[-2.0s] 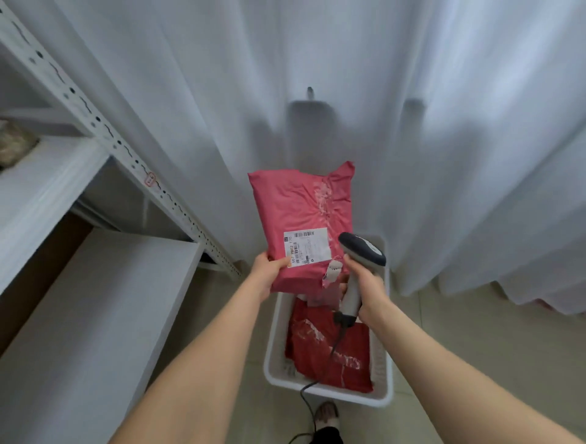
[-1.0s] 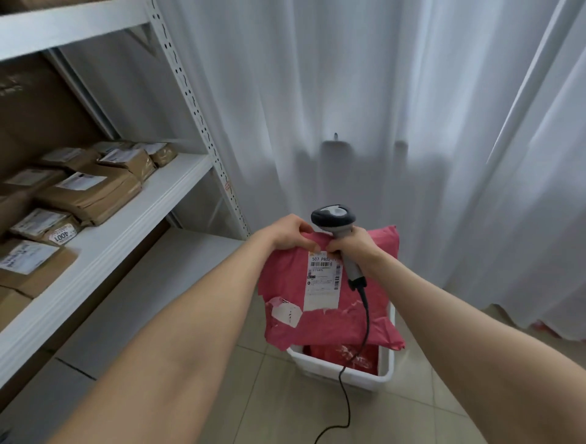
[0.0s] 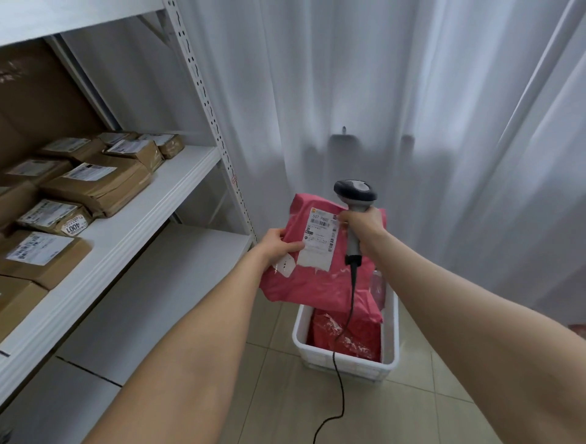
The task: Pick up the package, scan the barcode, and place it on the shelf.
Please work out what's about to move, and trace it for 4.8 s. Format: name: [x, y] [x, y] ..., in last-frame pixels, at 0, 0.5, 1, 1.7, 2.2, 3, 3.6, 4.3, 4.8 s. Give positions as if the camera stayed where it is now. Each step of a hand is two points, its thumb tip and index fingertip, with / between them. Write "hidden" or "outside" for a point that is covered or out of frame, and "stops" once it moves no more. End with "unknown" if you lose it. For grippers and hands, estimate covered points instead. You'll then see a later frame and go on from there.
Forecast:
bright pink mailer package: [322, 258] [312, 240] [309, 239] [306, 243] [309, 241] [282, 242] [255, 292] [143, 358] [105, 368]
gray and black corded barcode scanner: [355, 209] [349, 227] [344, 227] [339, 223] [335, 221] [304, 265] [269, 340] [147, 387] [121, 376]
left hand: [305, 246]/[300, 238] [287, 235]/[278, 230] [279, 233]/[271, 228] [271, 238]/[262, 236] [272, 238]/[263, 235] [241, 264]/[236, 264] [212, 346]/[217, 371] [102, 421]/[95, 430] [81, 412]/[77, 415]
right hand: [340, 222]/[346, 216] [334, 232]/[335, 232] [328, 232]/[330, 234] [324, 230]/[324, 231] [318, 227]/[320, 229] [282, 263]/[285, 270] [243, 345]/[252, 338] [125, 395]/[137, 393] [104, 385]/[111, 381]

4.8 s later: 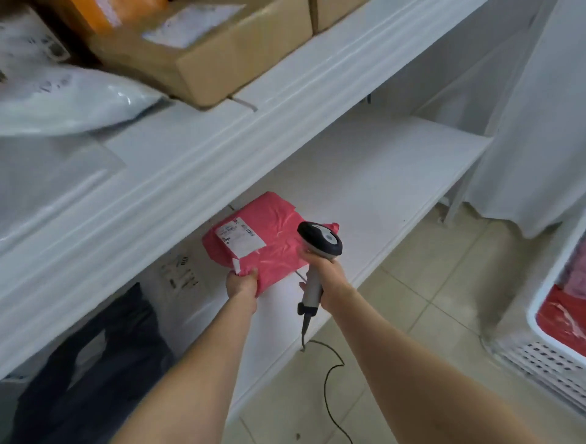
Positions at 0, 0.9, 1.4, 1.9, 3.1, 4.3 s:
bright pink mailer package: [261, 238] [218, 235] [214, 234] [226, 237] stops
pale mauve-pink mailer package: [577, 273] [577, 273] [577, 273] [577, 273] [577, 273] outside
gray and black corded barcode scanner: [318, 254] [271, 244] [282, 240] [342, 232] outside outside
left hand: [255, 272]/[249, 273] [226, 269]/[221, 247] [241, 257]/[242, 244] [301, 234]/[291, 220] outside outside/[585, 271]
right hand: [297, 255]/[305, 254] [256, 244]/[263, 247] [266, 239]/[273, 244] [324, 229]/[326, 233] outside outside

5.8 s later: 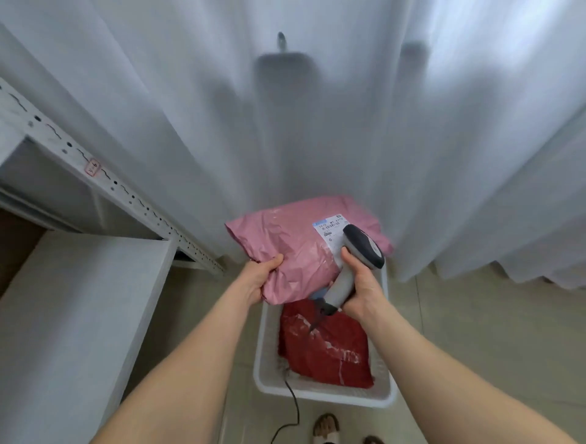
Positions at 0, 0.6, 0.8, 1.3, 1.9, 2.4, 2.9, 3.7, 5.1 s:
pale mauve-pink mailer package: [307, 245] [312, 237] [322, 239] [271, 232] [237, 229] [234, 219] [225, 226] [214, 236] [169, 262]
gray and black corded barcode scanner: [356, 260] [391, 268] [411, 284] [428, 310] [361, 317] [382, 322] [389, 346] [397, 373] [302, 365]
left hand: [284, 260]/[283, 260] [246, 254]/[279, 279] [274, 311]/[292, 322] [199, 311]/[199, 313] [204, 311]/[208, 300] [191, 314]/[201, 292] [187, 322]/[192, 303] [177, 326]/[179, 308] [142, 336]/[141, 320]
right hand: [334, 251]/[329, 254] [350, 268]/[357, 260] [365, 285]/[374, 273] [379, 299]/[382, 284] [317, 329]/[325, 299] [331, 323]/[351, 313] [335, 358]/[345, 368] [332, 392]/[340, 395] [240, 379]/[258, 388]

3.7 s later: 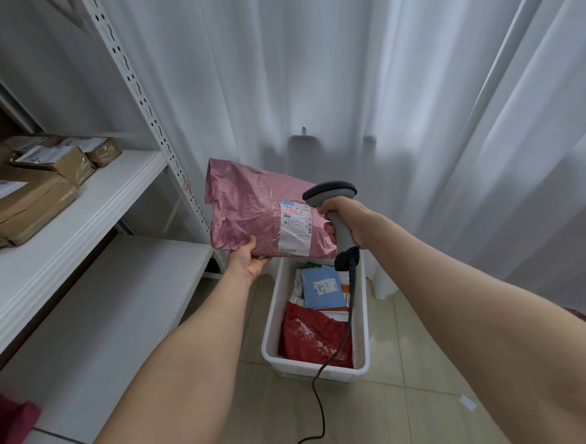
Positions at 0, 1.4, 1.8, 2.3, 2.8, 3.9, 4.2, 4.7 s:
pale mauve-pink mailer package: [270, 211] [258, 214] [251, 216] [226, 247] [204, 303] [79, 348] [62, 347] [45, 350]
gray and black corded barcode scanner: [335, 209] [314, 207] [304, 208] [277, 242] [240, 301] [120, 324] [121, 323] [125, 309]
left hand: [258, 238]/[258, 232] [242, 241]/[243, 235] [234, 244]/[234, 236] [203, 267]/[206, 265] [179, 336]/[183, 333] [78, 364]/[84, 359] [83, 358]/[90, 359] [74, 348]/[77, 333]
right hand: [321, 215]/[323, 217] [299, 212]/[303, 215] [289, 214]/[292, 216] [257, 250]/[262, 252] [219, 305]/[223, 300] [105, 329]/[110, 330] [107, 327]/[111, 329] [112, 311]/[116, 315]

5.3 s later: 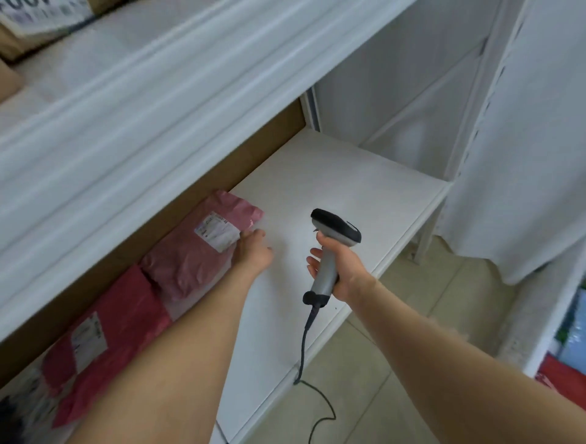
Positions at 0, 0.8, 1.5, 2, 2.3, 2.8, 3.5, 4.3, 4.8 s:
red mailer package: [563, 380] [563, 380] [563, 380] outside outside outside outside hidden hidden
gray and black corded barcode scanner: [332, 242] outside outside outside outside outside hidden hidden hidden
left hand: [265, 247]/[262, 230] outside outside outside outside outside unknown
right hand: [315, 236]/[312, 242] outside outside outside outside outside unknown

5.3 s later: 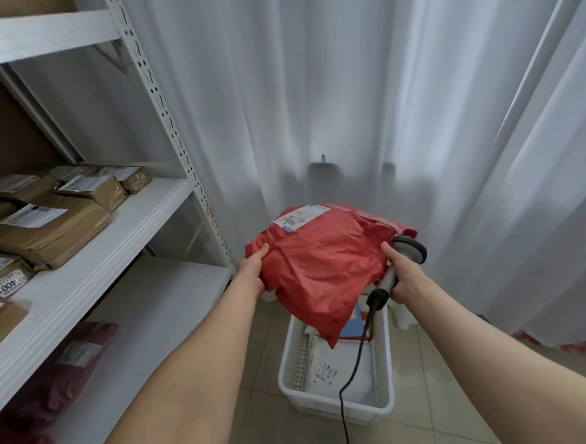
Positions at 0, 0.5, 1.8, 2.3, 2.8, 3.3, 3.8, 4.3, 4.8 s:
red mailer package: [325, 261] [312, 263] [315, 278] [300, 267] [322, 277] [300, 291] [297, 275] [291, 278] [283, 277]
gray and black corded barcode scanner: [401, 260] [369, 264] [379, 233] [341, 218] [361, 215] [370, 215] [336, 244] [332, 243] [323, 245]
left hand: [275, 242]/[269, 251] [277, 238]/[271, 233] [260, 219]/[258, 215] [302, 215]/[303, 212] [315, 267]/[314, 247] [292, 243]/[286, 245] [287, 238]/[276, 241] [278, 238]/[264, 240] [270, 240]/[258, 244]
right hand: [373, 245]/[373, 253] [342, 263]/[345, 270] [353, 239]/[354, 241] [323, 238]/[329, 229] [340, 221]/[347, 221] [349, 215]/[353, 217] [320, 248]/[320, 251] [317, 251]/[322, 253] [311, 252]/[314, 254]

